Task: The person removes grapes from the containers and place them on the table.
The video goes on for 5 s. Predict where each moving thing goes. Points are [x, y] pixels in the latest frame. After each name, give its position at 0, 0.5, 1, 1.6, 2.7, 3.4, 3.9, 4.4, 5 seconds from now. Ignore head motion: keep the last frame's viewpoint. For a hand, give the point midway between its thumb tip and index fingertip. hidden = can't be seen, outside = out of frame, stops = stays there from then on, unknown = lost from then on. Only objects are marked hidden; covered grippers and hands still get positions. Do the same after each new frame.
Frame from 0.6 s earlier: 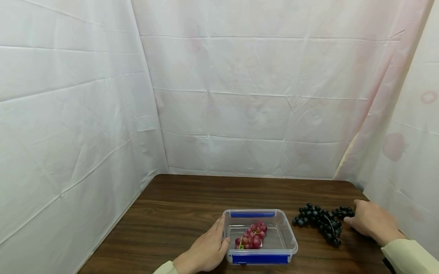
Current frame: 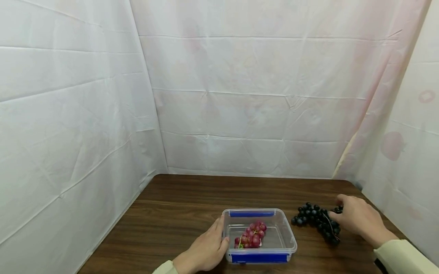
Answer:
right hand: [333, 211] [320, 213] [311, 218] [299, 223] [274, 228] [268, 232] [266, 234] [262, 235] [260, 236]

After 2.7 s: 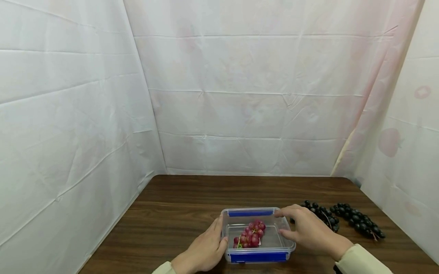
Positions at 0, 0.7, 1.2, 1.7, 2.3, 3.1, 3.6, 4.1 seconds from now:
right hand: [273, 227] [266, 231] [264, 233] [261, 234] [259, 235] [254, 239] [253, 240] [250, 243]

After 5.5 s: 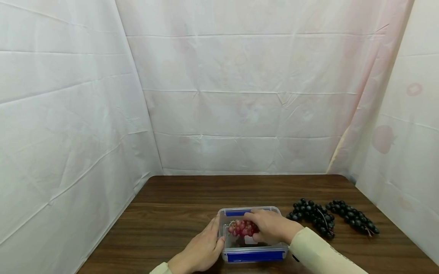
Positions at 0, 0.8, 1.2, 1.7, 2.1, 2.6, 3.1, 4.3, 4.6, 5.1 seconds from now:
bunch of red grapes: [245, 228] [255, 217] [260, 214] [264, 212] [271, 209] [279, 208] [289, 209] [304, 223] [304, 229] [306, 235]
right hand: [247, 235] [256, 223] [261, 221] [267, 218] [273, 215] [282, 215] [291, 216] [307, 229] [307, 235] [308, 242]

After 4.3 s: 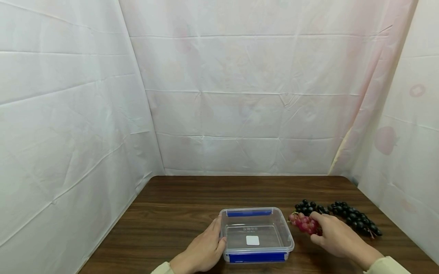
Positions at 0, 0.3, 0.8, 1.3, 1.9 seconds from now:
bunch of red grapes: [306, 224] [306, 230] [308, 236] [310, 240] [312, 240]
right hand: [309, 230] [309, 237] [310, 243] [314, 248] [314, 246]

